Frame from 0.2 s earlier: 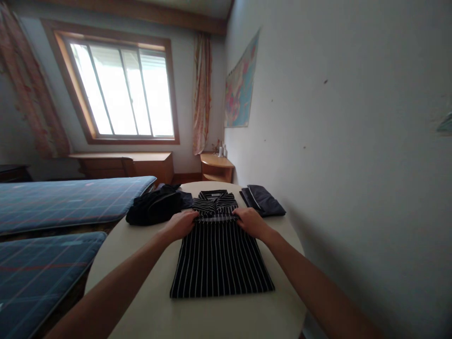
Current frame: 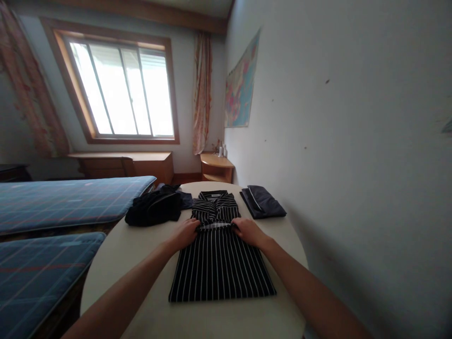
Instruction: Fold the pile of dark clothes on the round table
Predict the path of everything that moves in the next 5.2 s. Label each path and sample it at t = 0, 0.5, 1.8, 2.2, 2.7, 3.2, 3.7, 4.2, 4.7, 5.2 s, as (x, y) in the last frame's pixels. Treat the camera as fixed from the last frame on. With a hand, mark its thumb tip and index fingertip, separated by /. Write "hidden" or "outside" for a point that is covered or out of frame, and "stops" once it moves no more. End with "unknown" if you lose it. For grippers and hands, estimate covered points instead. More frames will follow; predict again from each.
black and white striped shirt: (219, 245) (220, 272) (219, 266) (218, 251) (218, 245) (219, 235) (220, 225) (219, 229) (221, 232) (217, 237)
left hand: (194, 232)/(199, 231) (188, 248)/(189, 250) (184, 244)/(194, 239) (192, 209)/(194, 205) (198, 207)/(197, 207) (199, 199)/(197, 202) (200, 197)/(199, 198) (201, 197)/(198, 199) (225, 226)/(221, 212) (213, 248)/(223, 234)
right hand: (235, 228)/(232, 226) (240, 248)/(239, 248) (244, 243)/(243, 244) (242, 207)/(237, 206) (236, 204)/(232, 203) (229, 197)/(230, 201) (230, 195)/(231, 197) (226, 196)/(228, 198) (217, 209)/(217, 204) (235, 213)/(237, 213)

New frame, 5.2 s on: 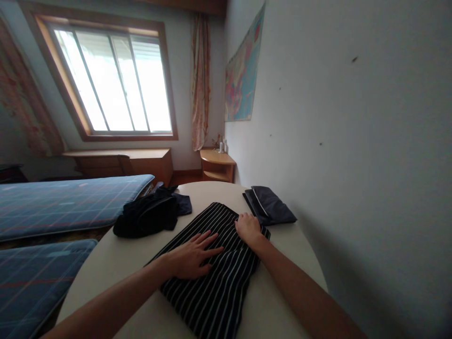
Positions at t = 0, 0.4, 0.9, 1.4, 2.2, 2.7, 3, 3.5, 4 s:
black and white striped shirt: (218, 262) (217, 267) (212, 269) (223, 271) (223, 271) (225, 269) (222, 270) (208, 274) (185, 282)
left hand: (212, 270)/(225, 249) (218, 266)/(214, 243) (190, 239)/(187, 229) (213, 263)/(210, 241) (223, 304)/(230, 262) (227, 304)/(233, 263) (219, 278)/(223, 253) (196, 244)/(200, 238) (159, 222)/(173, 221)
right hand: (238, 221)/(241, 219) (213, 238)/(210, 223) (216, 242)/(221, 225) (230, 235)/(235, 224) (256, 233)/(266, 233) (252, 232)/(253, 216) (252, 229)/(247, 217) (240, 214)/(236, 202) (193, 223)/(186, 210)

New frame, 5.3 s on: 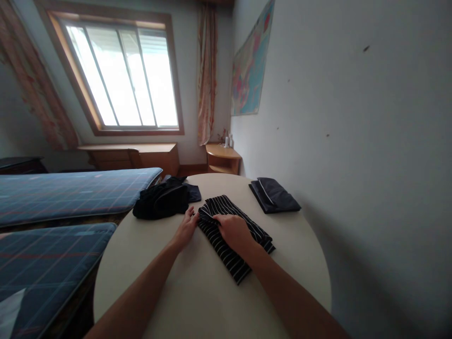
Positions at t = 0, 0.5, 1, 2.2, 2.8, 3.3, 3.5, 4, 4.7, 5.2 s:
black and white striped shirt: (233, 237) (234, 238) (237, 249) (237, 239) (244, 259) (247, 252) (250, 248) (251, 230) (254, 194) (260, 180)
right hand: (219, 223)/(212, 219) (218, 229)/(217, 215) (222, 257)/(221, 235) (238, 230)/(239, 217) (247, 222)/(253, 226) (253, 220)/(256, 221) (249, 220)/(256, 209) (247, 218)/(249, 205) (250, 189)/(248, 177) (257, 174)/(259, 162)

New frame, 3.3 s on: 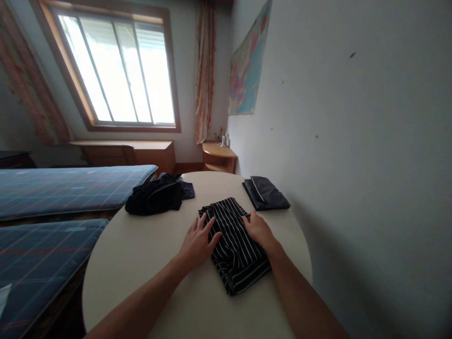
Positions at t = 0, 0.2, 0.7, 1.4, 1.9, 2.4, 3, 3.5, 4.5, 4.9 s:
black and white striped shirt: (233, 245) (237, 241) (239, 225) (243, 192) (251, 179) (262, 190) (266, 190) stops
black polo shirt: (157, 193) (157, 193) (157, 193) (157, 193) (157, 193) (157, 193) (157, 193) (157, 193) (168, 189) (181, 197)
left hand: (219, 234)/(214, 218) (223, 241)/(220, 222) (229, 226)/(227, 212) (219, 222)/(216, 211) (219, 223)/(215, 210) (219, 223)/(216, 210) (219, 222)/(216, 211) (217, 221)/(217, 210) (184, 201)/(188, 185) (211, 220)/(219, 217)
right hand: (244, 217)/(247, 217) (240, 216)/(247, 206) (238, 214)/(240, 202) (241, 187)/(240, 175) (249, 173)/(252, 161) (270, 183)/(274, 182) (260, 184)/(263, 183) (228, 192)/(229, 192) (222, 220)/(222, 199) (218, 217)/(216, 211)

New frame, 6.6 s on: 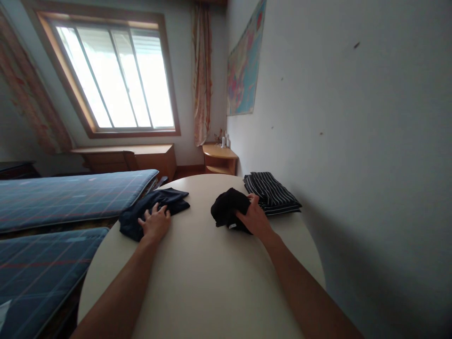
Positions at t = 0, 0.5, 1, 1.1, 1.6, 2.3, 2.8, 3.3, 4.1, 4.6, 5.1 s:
black polo shirt: (230, 208) (233, 229) (226, 229) (220, 226) (213, 224) (215, 230) (215, 232) (213, 212) (214, 218) (211, 214) (214, 210)
left hand: (168, 211)/(167, 207) (212, 237)/(223, 215) (208, 223)/(211, 217) (202, 214)/(202, 212) (193, 204)/(194, 204) (205, 218)/(204, 205) (202, 219)/(205, 210) (196, 189)/(190, 175) (199, 208)/(204, 207) (175, 192)/(179, 189) (202, 223)/(205, 221)
right hand: (236, 209)/(245, 197) (230, 224)/(229, 214) (239, 207)/(231, 212) (235, 215)/(229, 209) (233, 210)/(231, 209) (233, 219)/(235, 196) (244, 212)/(235, 197) (231, 180)/(231, 166) (243, 200)/(240, 199) (237, 204)/(237, 199) (234, 209)/(231, 211)

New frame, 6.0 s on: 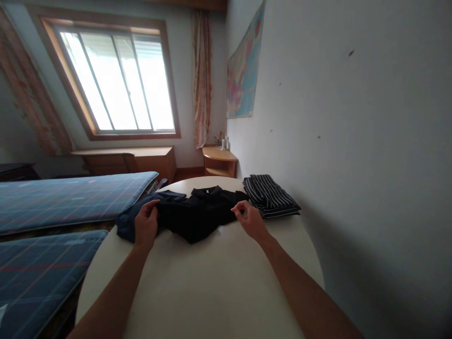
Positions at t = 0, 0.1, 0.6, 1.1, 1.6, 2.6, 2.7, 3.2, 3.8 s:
black polo shirt: (200, 214) (200, 215) (200, 213) (206, 219) (209, 218) (202, 275) (202, 275) (205, 270) (211, 267)
left hand: (159, 207)/(160, 201) (160, 207)/(161, 202) (155, 207)/(155, 201) (160, 211)/(163, 208) (197, 233)/(200, 227) (187, 256)/(190, 257) (184, 240)/(186, 234) (173, 230)/(177, 223) (176, 219)/(173, 213)
right hand: (234, 210)/(233, 210) (232, 213)/(232, 212) (233, 211)/(226, 208) (259, 200)/(253, 200) (228, 229)/(230, 221) outside/(237, 331) (235, 295)/(232, 294) (244, 248)/(244, 251) (257, 244)/(257, 238)

